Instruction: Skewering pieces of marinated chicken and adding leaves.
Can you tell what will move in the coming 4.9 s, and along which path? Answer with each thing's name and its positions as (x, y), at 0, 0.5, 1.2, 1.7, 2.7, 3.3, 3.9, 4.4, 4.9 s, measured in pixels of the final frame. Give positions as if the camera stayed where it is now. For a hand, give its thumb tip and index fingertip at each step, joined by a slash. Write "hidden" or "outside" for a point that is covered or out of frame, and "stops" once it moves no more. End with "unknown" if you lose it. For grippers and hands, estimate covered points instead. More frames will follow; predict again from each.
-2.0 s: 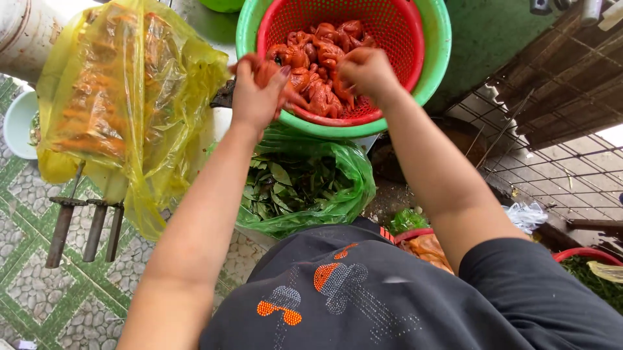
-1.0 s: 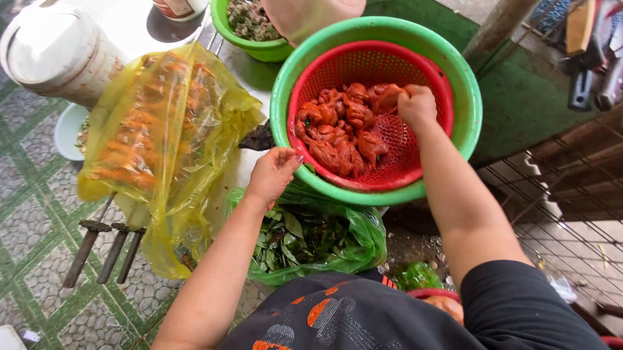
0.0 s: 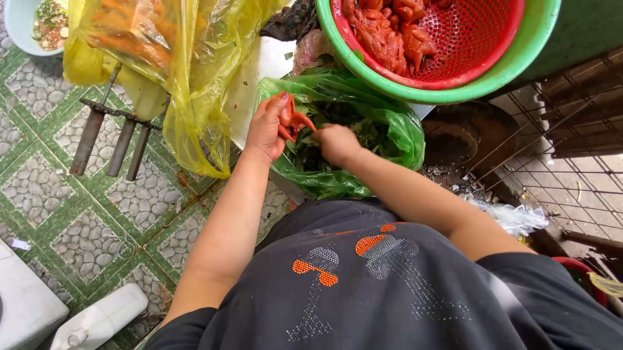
small red marinated chicken: (291, 118) (311, 103) (306, 109) (311, 103) (333, 111) (315, 109) (333, 113) (334, 114) (330, 104)
bunch of green leaves: hidden (358, 113) (345, 126) (344, 97) (344, 125) (345, 127) (340, 125) (338, 127) (330, 118)
left hand: (284, 97)/(289, 95) (306, 90)/(305, 80) (294, 91)/(288, 92) (299, 84)/(300, 87) (330, 93)/(325, 100) (324, 120)/(314, 94) (331, 137)/(326, 93) (321, 132)/(329, 110) (323, 128)/(325, 118)
right hand: (324, 148)/(314, 139) (355, 127)/(358, 111) (351, 137)/(346, 118) (346, 110)/(344, 93) (335, 129)/(343, 118) (355, 139)/(351, 122) (340, 133)/(344, 116) (341, 132)/(346, 118) (337, 120)/(340, 114)

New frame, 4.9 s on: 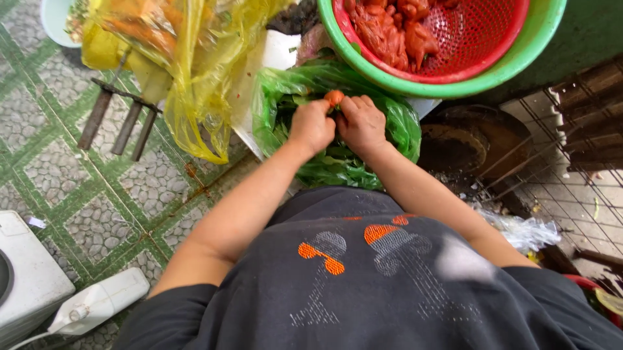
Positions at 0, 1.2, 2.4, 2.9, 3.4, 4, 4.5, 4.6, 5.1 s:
small red marinated chicken: (334, 99) (344, 83) (339, 84) (330, 79) (333, 85) (330, 89) (429, 27) (440, 8) hidden
bunch of green leaves: (334, 113) hidden (345, 100) (333, 101) (330, 104) (327, 108) hidden hidden hidden
left hand: (326, 122)/(329, 113) (335, 108)/(340, 106) (335, 100)/(331, 99) (320, 94)/(321, 92) (334, 106)/(335, 104) (316, 98)/(319, 94) (362, 103)/(360, 81) (353, 104)/(351, 90) (339, 115)/(338, 104)
right hand: (340, 114)/(343, 108) (348, 105)/(353, 103) (345, 97)/(350, 99) (343, 108)/(347, 97) (344, 92)/(348, 94) (355, 121)/(355, 111) (420, 42)/(436, 2) (429, 61)/(426, 44) (422, 27)/outside

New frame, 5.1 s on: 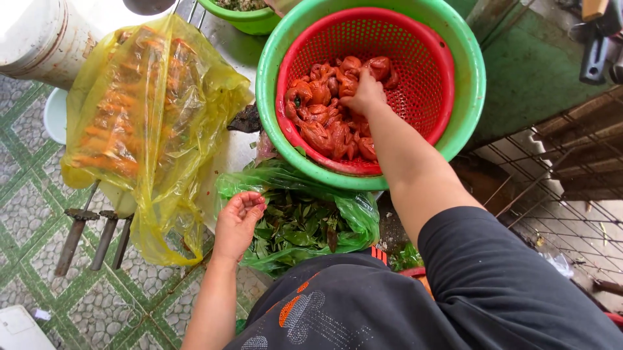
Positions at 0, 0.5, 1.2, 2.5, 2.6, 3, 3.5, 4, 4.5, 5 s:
small red marinated chicken: (381, 70) (376, 70) (377, 95) (217, 199) (222, 196) (222, 193) (225, 201) (228, 205) (248, 189) (249, 191)
bunch of green leaves: hidden hidden hidden hidden hidden hidden (292, 200) (283, 188) (265, 199) (256, 214)
left hand: (260, 207)/(259, 196) (268, 204)/(267, 194) (262, 216)/(262, 207) (204, 196)/(219, 180) (209, 193)/(225, 179) (219, 198)/(228, 176) (220, 207)/(229, 181) (228, 197)/(221, 172) (233, 172)/(239, 174) (245, 168)/(246, 174)
right hand: (342, 100)/(360, 71) (361, 79)/(360, 82) (380, 103)/(387, 97) (303, 224)/(297, 193) (307, 227)/(293, 192) (306, 196)/(295, 180) (298, 220)/(290, 212) (286, 198)/(286, 189) (273, 201)/(263, 188) (258, 218)/(253, 205)

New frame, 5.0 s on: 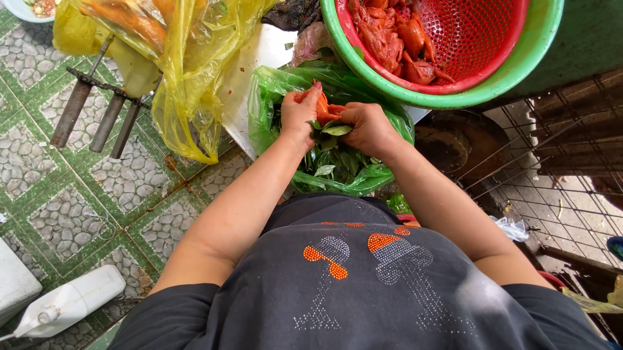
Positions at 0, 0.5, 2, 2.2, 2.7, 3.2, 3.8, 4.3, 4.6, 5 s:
small red marinated chicken: (323, 107) (331, 102) (328, 110) (335, 115) (335, 115) (327, 104) (347, 95) (449, 5) (449, 5) hidden
green plastic bag of leaves: (331, 134) (331, 134) (331, 134) (331, 134) (331, 134) (331, 134) (331, 134) (354, 144) (341, 151) (343, 158)
bunch of green leaves: (332, 131) (338, 122) (332, 125) (331, 124) (330, 120) (328, 117) hidden hidden hidden hidden
left hand: (317, 84)/(310, 92) (323, 84)/(322, 92) (321, 87)/(327, 93) (330, 92)/(335, 95) (327, 88)/(327, 98) (317, 82)/(325, 91) (359, 63)/(343, 69) (344, 72)/(326, 46) (309, 133)/(278, 100) (291, 153)/(256, 126)
right hand: (333, 136)/(331, 122) (335, 111)/(341, 102) (344, 123)/(338, 115) (334, 132)/(334, 127) (334, 124)/(339, 116) (340, 129)/(343, 102) (368, 126)/(373, 108) (435, 136)/(437, 136) (445, 53)/(437, 54) (395, 28)/(407, 1)

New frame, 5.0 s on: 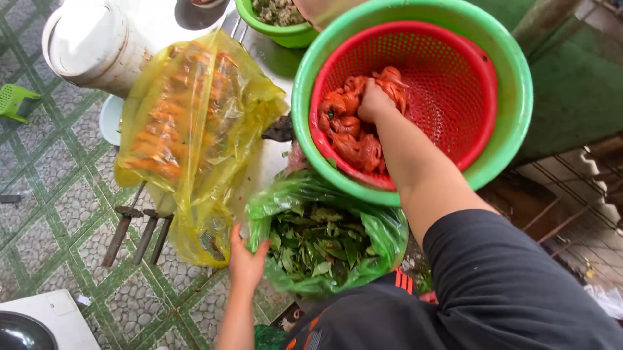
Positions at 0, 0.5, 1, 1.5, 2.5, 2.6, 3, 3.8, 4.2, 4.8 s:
small red marinated chicken: (388, 83) (371, 86) (370, 92) (384, 103) stops
green plastic bag of leaves: (323, 236) (317, 233) (309, 220) (295, 215) (245, 250) (251, 238) (251, 114) (243, 113) stops
small green leaf sprig: hidden hidden hidden hidden hidden hidden hidden hidden (284, 160) (225, 148)
left hand: (266, 241)/(234, 221) (269, 226)/(246, 214) (245, 210)/(241, 202) (236, 191)/(236, 184) (270, 242)/(272, 226) (262, 240)/(258, 218) (239, 241)/(239, 236) (250, 228)/(250, 222) (303, 167)/(280, 142) (227, 141)/(227, 137)
right hand: (361, 108)/(368, 84) (372, 79)/(368, 82) (377, 101)/(375, 99) (352, 222)/(350, 210) (279, 237)/(271, 223) (286, 203)/(283, 192) (244, 4)/outside (357, 209)/(355, 200) (437, 305)/(437, 299) (475, 281)/(472, 281)

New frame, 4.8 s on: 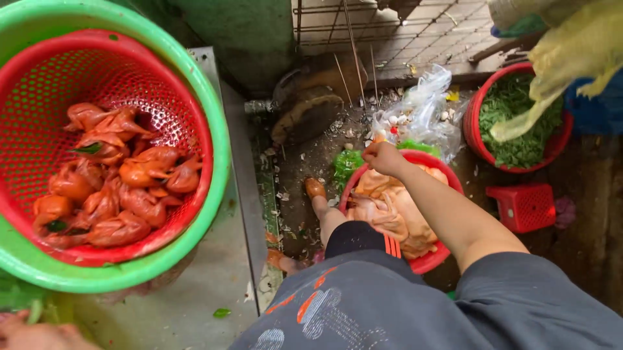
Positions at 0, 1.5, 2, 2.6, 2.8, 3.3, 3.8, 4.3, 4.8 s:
small green leaf sprig: (35, 311) (128, 159) (135, 164) hidden hidden hidden hidden hidden hidden
three-pronged metal skewer: hidden (379, 177) (354, 193) (336, 198) (304, 190) (216, 227) (202, 192) (164, 218) (123, 174)
left hand: (26, 305)/(22, 301) (128, 163)/(119, 156) (131, 163)/(125, 155) (133, 170)/(118, 154) (200, 174)/(164, 128) (215, 141)/(220, 128) (35, 198)/(86, 191) (91, 274)/(66, 261) (146, 253)/(121, 267)
right hand: (363, 157)/(363, 157) (417, 130)/(422, 159) (456, 86)/(463, 132) (421, 99)/(438, 140) (355, 45)/(366, 111) outside (297, 165)/(304, 156) (267, 192)/(278, 188) (250, 184)/(268, 186)

